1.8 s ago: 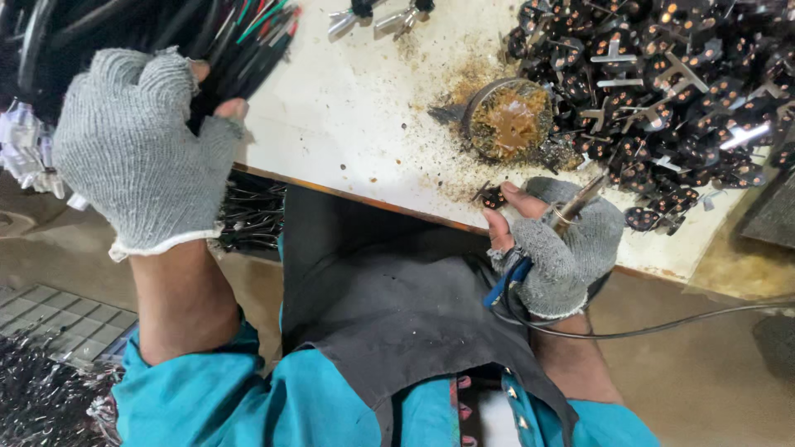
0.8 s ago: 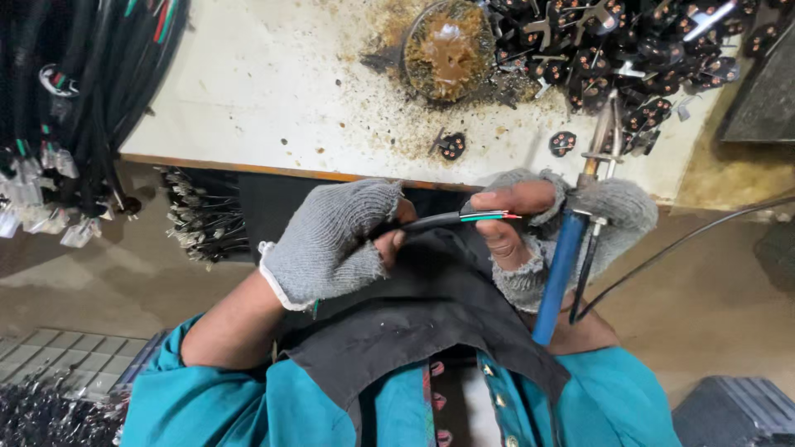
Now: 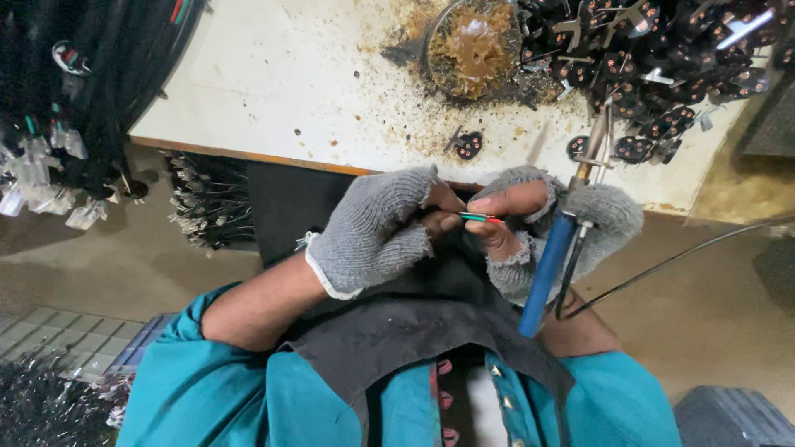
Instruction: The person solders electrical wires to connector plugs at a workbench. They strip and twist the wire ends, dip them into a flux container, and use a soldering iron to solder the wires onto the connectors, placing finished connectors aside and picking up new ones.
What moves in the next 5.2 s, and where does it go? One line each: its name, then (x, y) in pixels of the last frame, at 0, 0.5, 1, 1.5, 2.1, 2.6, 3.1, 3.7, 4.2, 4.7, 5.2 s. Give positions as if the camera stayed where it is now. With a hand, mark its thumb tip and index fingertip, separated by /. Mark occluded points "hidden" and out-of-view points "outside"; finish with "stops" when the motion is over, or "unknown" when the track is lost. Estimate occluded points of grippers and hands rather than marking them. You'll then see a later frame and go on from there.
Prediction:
soldering iron with blue handle: (566, 221) (566, 219) (564, 213) (566, 231) (541, 203) (525, 183) (528, 241) (517, 252) (496, 249) (519, 247) (503, 252)
black cable with coloured wires: (429, 219) (418, 201) (411, 203) (416, 212) (389, 96) (381, 145) (418, 172) (425, 173) stops
left hand: (446, 225)/(448, 213) (440, 214)/(440, 193) (450, 213)/(443, 176) (442, 208)/(427, 199) (439, 91)/(408, 77) (418, 137)/(402, 134) (440, 188)/(438, 156) (446, 178)/(439, 152) (449, 187)/(435, 159) (449, 180)/(440, 151) (454, 172)/(442, 153)
right hand: (474, 221)/(485, 201) (477, 208)/(496, 187) (479, 208)/(494, 199) (473, 214)/(483, 210) (474, 162)/(482, 154) (450, 167)/(469, 166) (492, 226)/(516, 214) (478, 237)/(490, 220) (472, 221)/(483, 259) (496, 231)/(501, 213) (474, 226)/(491, 258)

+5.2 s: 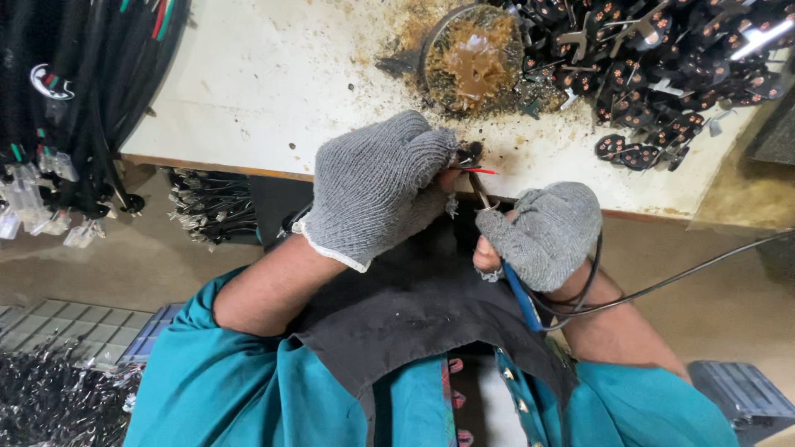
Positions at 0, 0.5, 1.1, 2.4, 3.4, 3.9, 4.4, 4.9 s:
soldering iron with blue handle: (504, 252) (504, 252) (560, 201) (575, 203) (572, 204) (582, 211) (579, 205) (571, 199)
black cable with coloured wires: (425, 180) (425, 180) (425, 179) (420, 186) (422, 192) (356, 82) (361, 77) (347, 104)
round black connector: (467, 155) (467, 155) (466, 155) (469, 148) (463, 140) (386, 10) outside (371, 27)
left hand: (454, 177)/(441, 159) (451, 185)/(447, 152) (453, 178)/(445, 154) (451, 189)/(444, 176) (451, 215)/(448, 196) (401, 87)/(380, 90) (402, 79)/(382, 80) (394, 97)/(375, 98)
right hand: (474, 226)/(492, 257) (481, 225)/(494, 252) (495, 186)/(541, 170) (497, 200)/(508, 186) (483, 203)/(494, 199) (499, 167)/(506, 163) (493, 173)/(506, 172) (492, 159)/(503, 161)

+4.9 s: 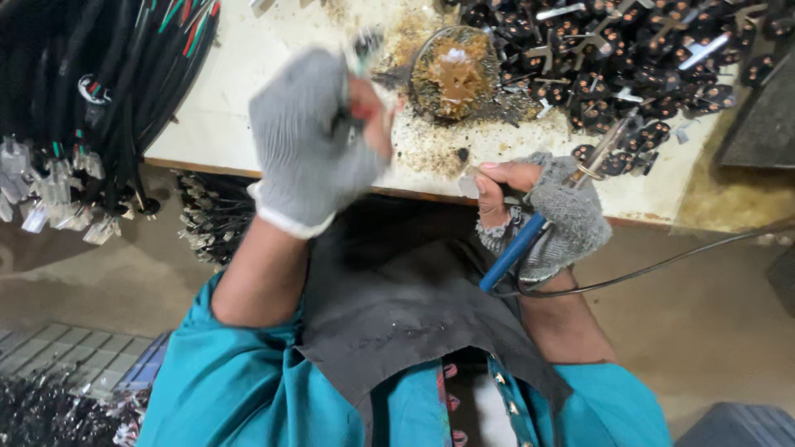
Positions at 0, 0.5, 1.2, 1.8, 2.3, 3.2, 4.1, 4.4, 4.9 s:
soldering iron with blue handle: (556, 205) (560, 216) (514, 185) (510, 184) (506, 254) (495, 254) (494, 259) (497, 260) (502, 260)
black cable with coloured wires: (348, 114) (422, 206) (416, 177) (417, 177) (420, 177) stops
round black connector: (368, 43) (462, 189) (447, 164) (446, 162) (451, 163) stops
left hand: (389, 109)/(372, 110) (440, 220)/(432, 221) (429, 191)/(420, 179) (431, 186)/(417, 180) (434, 180)/(418, 172) (442, 198)/(435, 164) (443, 188)/(434, 162) (442, 187)/(429, 169) (442, 188)/(434, 162)
right hand: (482, 169)/(492, 170) (462, 201)/(483, 180) (468, 180)/(458, 155) (458, 179)/(456, 164) (468, 243)/(483, 229) (467, 252)/(476, 243) (473, 238)/(483, 263) (475, 241)/(491, 269) (468, 248)/(484, 240)

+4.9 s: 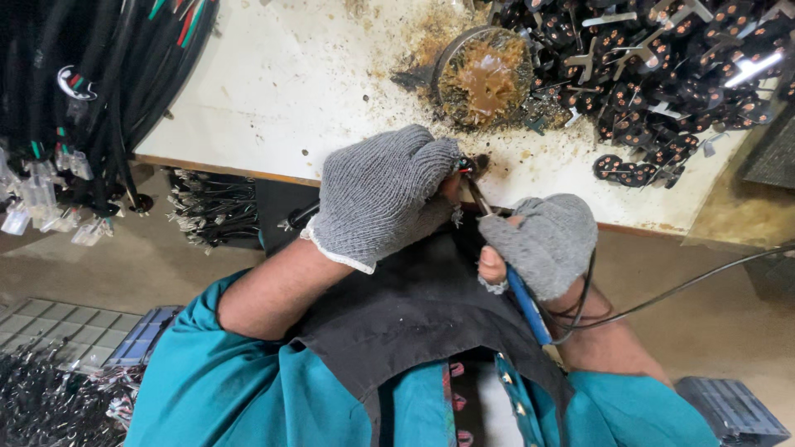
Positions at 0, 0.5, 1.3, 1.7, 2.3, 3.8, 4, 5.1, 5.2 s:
soldering iron with blue handle: (507, 258) (537, 240) (632, 215) (609, 207) (545, 196) (537, 196) (554, 196) (520, 193) (522, 196)
round black connector: hidden hidden (554, 158) (525, 148) hidden (499, 149) (496, 151) (484, 161) (479, 159)
left hand: (453, 188)/(447, 162) (451, 182)/(439, 167) (455, 163)/(439, 160) (455, 165)/(441, 158) (457, 173)/(443, 159) (452, 186)/(441, 163) (455, 176)/(439, 163) (422, 201)/(448, 158) (250, 137)/(231, 105)
right hand: (473, 245)/(489, 237) (501, 223)/(516, 215) (574, 160)/(585, 167) (530, 172)/(577, 184) (507, 183)/(509, 172) (488, 162)/(499, 173) (516, 173)/(510, 150) (487, 181)/(488, 177) (486, 180)/(488, 181)

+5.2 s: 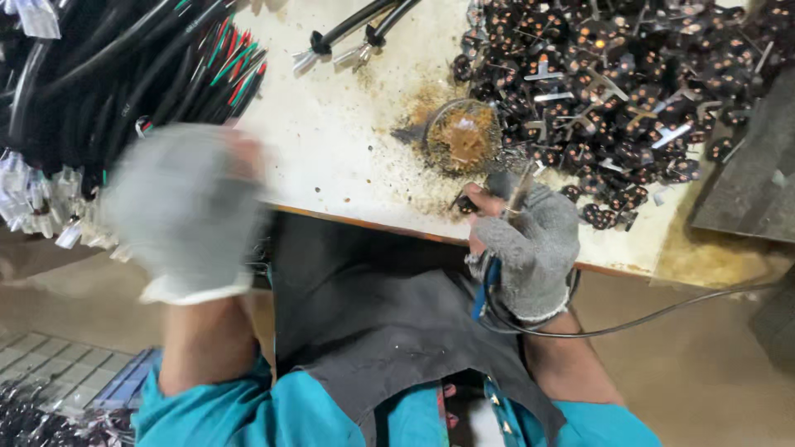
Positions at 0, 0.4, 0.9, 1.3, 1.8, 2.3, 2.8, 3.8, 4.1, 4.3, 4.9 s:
soldering iron with blue handle: (504, 236) (505, 240) (503, 241) (504, 241) (557, 286) (554, 280) (512, 298) (546, 245) (534, 239) (526, 239) (505, 235)
black cable with coloured wires: hidden (187, 132) (202, 126) (210, 127) (410, 253) (426, 275) (431, 254) (383, 178) (380, 146) (385, 146) (380, 207)
left hand: (273, 175)/(262, 148) (198, 164)/(177, 142) (213, 157)/(190, 143) (204, 152)/(187, 134) (376, 269)/(382, 261) (445, 287)/(441, 264) (439, 268)/(441, 238) (427, 186)/(404, 175) (422, 148)/(403, 143) (425, 150)/(406, 140) (422, 200)/(409, 194)
right hand: (473, 221)/(474, 221) (472, 215)/(475, 208) (462, 216)/(470, 213) (461, 214)/(467, 215) (484, 253)/(501, 225) (473, 273)/(476, 267) (472, 271)/(474, 277) (489, 219)/(496, 224) (476, 215)/(486, 216) (467, 224)/(485, 229) (451, 228)/(478, 222)

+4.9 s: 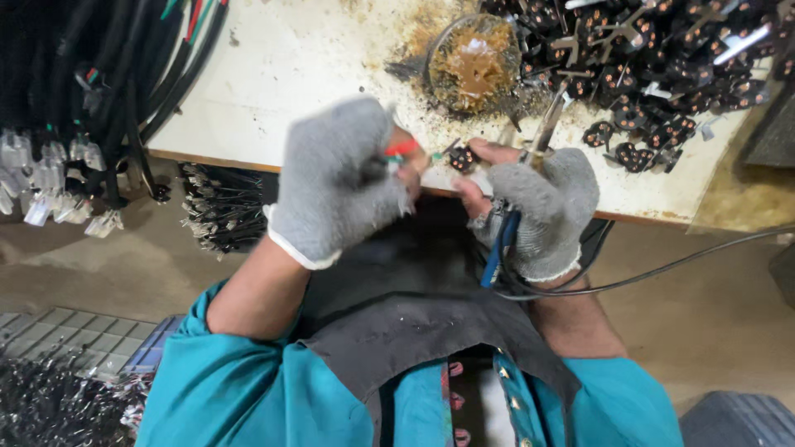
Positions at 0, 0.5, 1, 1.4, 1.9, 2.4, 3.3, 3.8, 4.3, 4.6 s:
soldering iron with blue handle: (522, 186) (527, 236) (518, 250) (507, 253) (530, 252) (509, 257) (571, 232) (569, 173) (573, 212) (570, 202)
round black connector: (462, 156) (470, 154) (468, 157) (470, 156) (470, 154) (472, 156) (471, 155) (469, 155) (465, 142) (463, 137)
black cable with coloured wires: (379, 161) (426, 171) (433, 177) (436, 177) (437, 175) (440, 178) (439, 175) (443, 175) (429, 188) (426, 192)
left hand: (426, 151)/(411, 144) (443, 193)/(443, 170) (447, 188)/(434, 167) (453, 186)/(443, 163) (454, 179)/(437, 164) (457, 187)/(447, 159) (454, 182)/(440, 162) (459, 180)/(441, 164) (456, 197)/(453, 182) (444, 211)/(442, 187)
right hand: (460, 181)/(491, 173) (484, 236)/(506, 203) (483, 231)/(495, 219) (482, 217)/(494, 254) (497, 242)/(504, 221) (483, 235)/(507, 261) (518, 227)/(529, 198) (484, 175)/(525, 152) (489, 202)/(522, 191) (484, 187)/(528, 177)

